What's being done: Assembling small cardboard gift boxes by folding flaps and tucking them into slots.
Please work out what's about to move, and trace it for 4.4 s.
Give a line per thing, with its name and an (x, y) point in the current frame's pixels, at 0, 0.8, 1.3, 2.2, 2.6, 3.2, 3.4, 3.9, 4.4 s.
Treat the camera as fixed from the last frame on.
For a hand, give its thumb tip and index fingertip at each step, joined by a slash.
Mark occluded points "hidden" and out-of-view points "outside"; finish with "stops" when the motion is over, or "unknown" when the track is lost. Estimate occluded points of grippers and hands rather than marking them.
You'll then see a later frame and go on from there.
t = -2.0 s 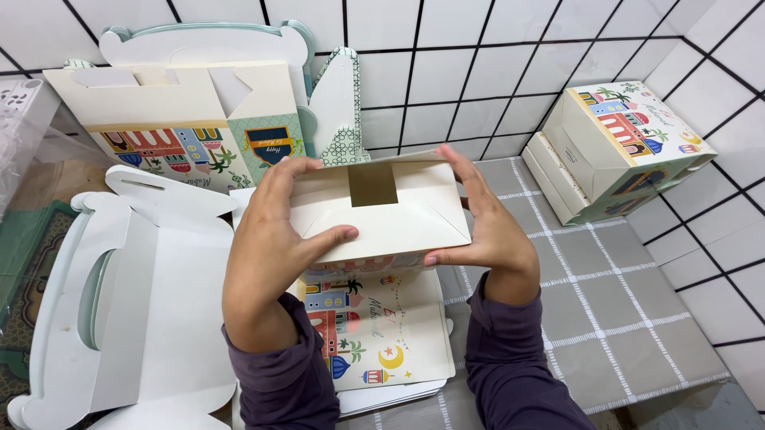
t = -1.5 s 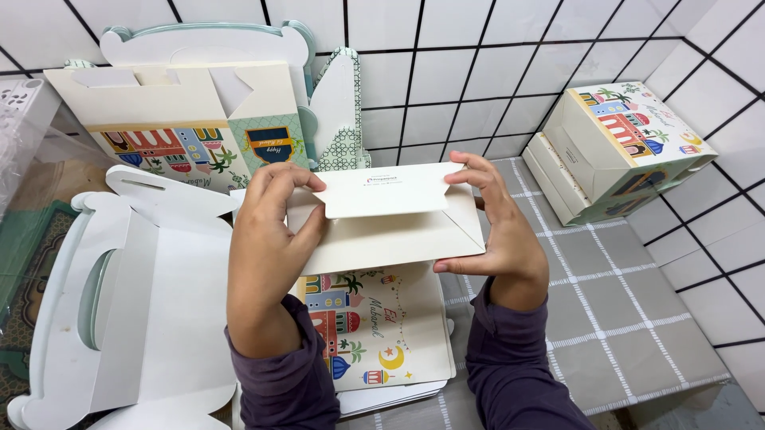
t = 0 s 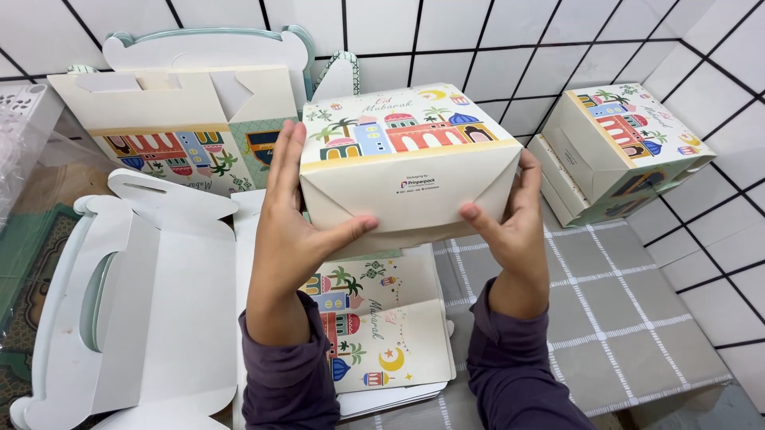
Eid Mubarak cardboard gift box: (406, 165) (398, 153) (400, 147) (407, 146) (402, 145) (406, 154) (414, 159) (396, 181) (400, 181)
left hand: (373, 220)/(296, 125) (358, 195)/(313, 132) (362, 187)/(320, 131) (360, 178)/(326, 138) (357, 176)/(323, 137) (370, 182)/(318, 136) (383, 206)/(317, 113) (380, 253)/(372, 146) (377, 238)/(385, 154)
right hand: (467, 207)/(508, 148) (437, 205)/(501, 137) (431, 193)/(502, 138) (435, 177)/(506, 150) (442, 177)/(501, 141) (460, 189)/(508, 135) (477, 187)/(525, 122) (427, 246)/(454, 152) (431, 244)/(456, 156)

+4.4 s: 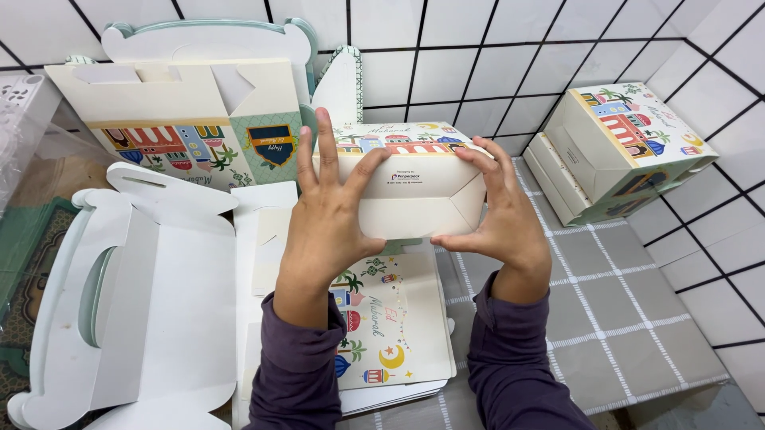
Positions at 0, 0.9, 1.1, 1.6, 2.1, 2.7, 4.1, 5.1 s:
Eid Mubarak cardboard gift box: (402, 179) (405, 222) (400, 222) (386, 142) (371, 165) (370, 166) (344, 183) (353, 166)
left hand: (378, 236)/(388, 151) (333, 169)/(312, 165) (352, 186)/(327, 191) (342, 166)/(302, 126) (349, 206)/(299, 183) (336, 199)/(296, 185) (270, 223)/(270, 214) (267, 190)/(275, 174)
right hand: (433, 243)/(460, 154) (465, 171)/(467, 163) (442, 192)/(445, 183) (427, 176)/(461, 142) (395, 215)/(432, 182) (381, 222)/(417, 191) (373, 226)/(399, 207) (410, 200)/(402, 191)

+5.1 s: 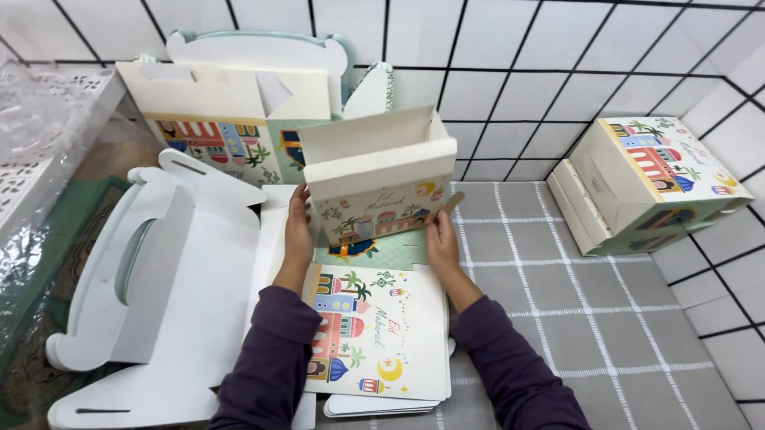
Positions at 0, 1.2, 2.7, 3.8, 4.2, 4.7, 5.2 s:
Eid Mubarak cardboard gift box: (378, 182) (392, 199) (383, 219) (387, 223) (387, 223) (401, 241) (406, 239)
left hand: (294, 198)/(303, 182) (351, 249)/(316, 190) (303, 209)/(336, 172) (356, 242)/(342, 208) (320, 208)/(315, 141) (385, 286)/(401, 234) (419, 276)/(413, 211)
right hand: (430, 220)/(423, 210) (419, 235)/(429, 213) (389, 227)/(401, 179) (384, 240)/(398, 203) (385, 240)/(395, 198) (443, 192)/(457, 169) (458, 185)/(422, 182)

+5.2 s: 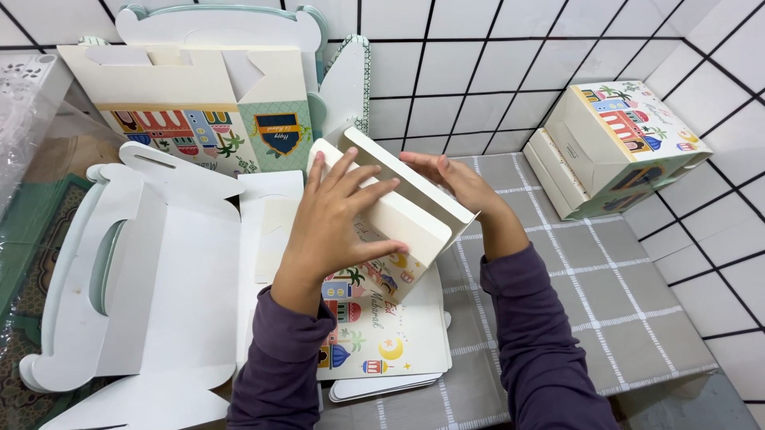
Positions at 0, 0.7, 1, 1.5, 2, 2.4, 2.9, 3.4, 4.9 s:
Eid Mubarak cardboard gift box: (392, 215) (388, 209) (385, 203) (389, 197) (390, 198) (391, 199) stops
left hand: (409, 250)/(398, 185) (423, 235)/(396, 166) (377, 210)/(326, 129) (352, 197)/(326, 152) (362, 208)/(335, 176) (362, 212)/(335, 178) (329, 185)/(336, 149) (341, 197)/(343, 173) (338, 230)/(336, 187)
right hand: (440, 155)/(402, 157) (393, 234)/(401, 188) (408, 215)/(403, 185) (423, 201)/(416, 171) (412, 214)/(414, 175) (413, 214)/(416, 174) (404, 224)/(423, 187) (387, 192)/(398, 191) (380, 212)/(381, 180)

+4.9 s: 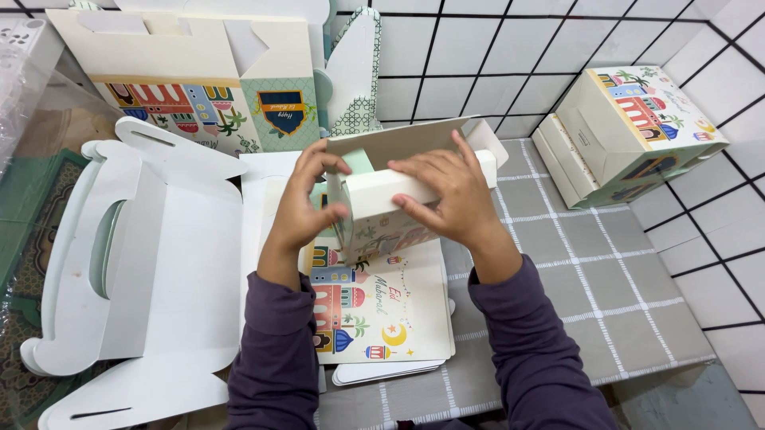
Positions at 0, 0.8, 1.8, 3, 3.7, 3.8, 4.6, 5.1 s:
Eid Mubarak cardboard gift box: (404, 191) (403, 188) (421, 186) (418, 192) (417, 191) (412, 190) (376, 194) (373, 192)
left hand: (350, 216)/(346, 172) (392, 237)/(361, 194) (415, 217)/(376, 178) (420, 240)/(400, 203) (422, 241)/(401, 209) (420, 241)/(402, 209) (414, 249)/(391, 215) (409, 247)/(390, 216)
right hand: (391, 198)/(392, 165) (391, 207)/(389, 188) (410, 205)/(411, 178) (429, 222)/(425, 192) (433, 231)/(430, 198) (432, 229)/(431, 197) (428, 224)/(419, 196) (421, 220)/(414, 196)

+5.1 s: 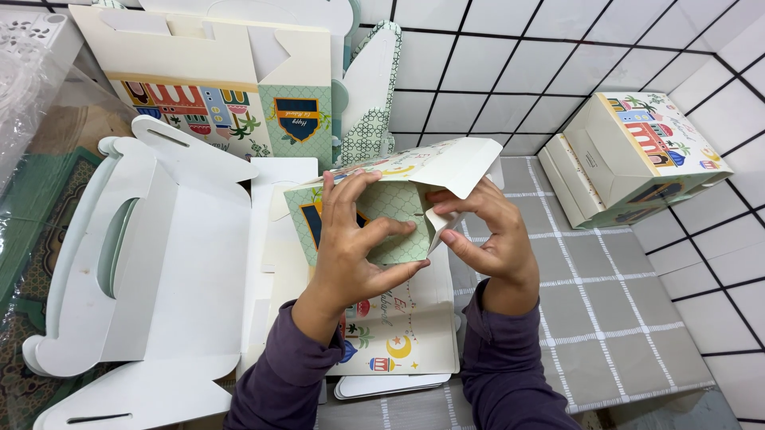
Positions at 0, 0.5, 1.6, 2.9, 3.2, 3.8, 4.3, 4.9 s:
Eid Mubarak cardboard gift box: (394, 203) (397, 207) (393, 204) (403, 213) (405, 219) stops
left hand: (428, 259)/(410, 227) (427, 263)/(409, 226) (426, 261)/(406, 224) (427, 272)/(412, 227) (425, 273)/(407, 217) (428, 276)/(422, 221) (425, 273)/(420, 228) (428, 278)/(417, 233)
right hand: (442, 233)/(436, 209) (437, 235)/(428, 217) (428, 224)/(428, 216) (430, 219)/(442, 201) (437, 220)/(449, 212) (436, 240)/(450, 221) (439, 228)/(440, 208) (433, 227)/(444, 223)

